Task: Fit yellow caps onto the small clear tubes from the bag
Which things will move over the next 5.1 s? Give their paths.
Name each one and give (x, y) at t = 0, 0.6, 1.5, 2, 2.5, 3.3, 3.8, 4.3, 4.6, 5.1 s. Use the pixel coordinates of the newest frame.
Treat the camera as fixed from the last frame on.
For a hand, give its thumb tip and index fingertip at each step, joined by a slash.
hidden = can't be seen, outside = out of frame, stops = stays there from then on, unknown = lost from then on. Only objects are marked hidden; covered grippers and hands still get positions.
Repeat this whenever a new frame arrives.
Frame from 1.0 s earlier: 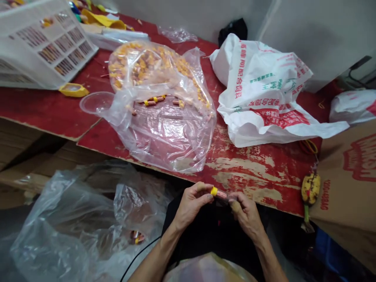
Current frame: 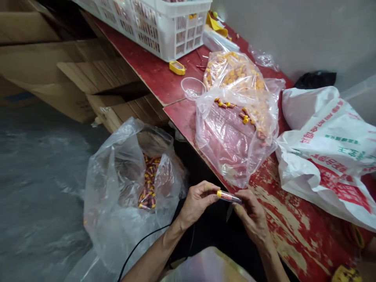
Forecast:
small tube with yellow cap and red label: (227, 197) (252, 225) (261, 216) (267, 219) (264, 217) (263, 213) stops
left hand: (220, 197)/(221, 191) (248, 227)/(251, 221) (259, 214)/(259, 209) (262, 216)/(261, 211) (257, 215)/(259, 209) (256, 211)/(256, 205) stops
right hand: (236, 204)/(235, 197) (265, 227)/(255, 233) (271, 223)/(260, 220) (273, 227)/(273, 220) (269, 228)/(271, 221) (271, 225)/(274, 221) (269, 224)/(271, 217) (266, 222)/(263, 211) (269, 220)/(263, 218) (268, 220)/(264, 216)

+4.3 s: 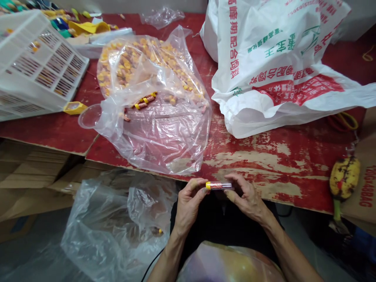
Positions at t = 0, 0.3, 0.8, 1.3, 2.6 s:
right hand: (227, 190)/(224, 180) (227, 187)/(227, 187) (227, 188)/(226, 184) (229, 183)/(229, 192) (223, 192)/(217, 184)

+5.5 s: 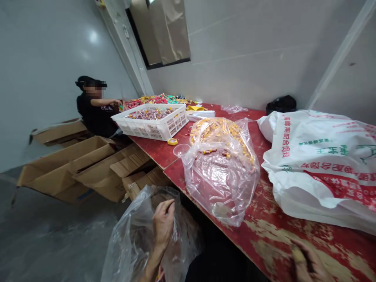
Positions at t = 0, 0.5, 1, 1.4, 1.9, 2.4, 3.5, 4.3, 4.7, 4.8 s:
small tube with yellow cap and red label: hidden hidden hidden (231, 191) (232, 194) (233, 197) (270, 245) (267, 243) stops
left hand: (173, 204)/(175, 202) (204, 158)/(208, 155) (209, 154)/(208, 156) (229, 194)/(227, 188) unknown

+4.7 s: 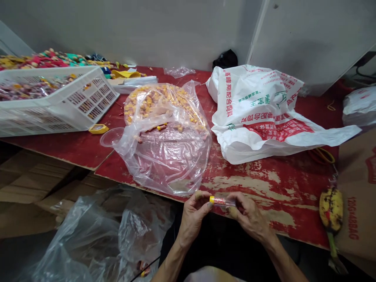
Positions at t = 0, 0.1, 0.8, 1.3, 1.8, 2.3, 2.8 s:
right hand: (229, 205)/(228, 205) (231, 201)/(232, 212) (230, 205)/(228, 212) (228, 208)/(225, 202) (229, 207)/(226, 202) (227, 206)/(225, 206) (231, 203)/(227, 212)

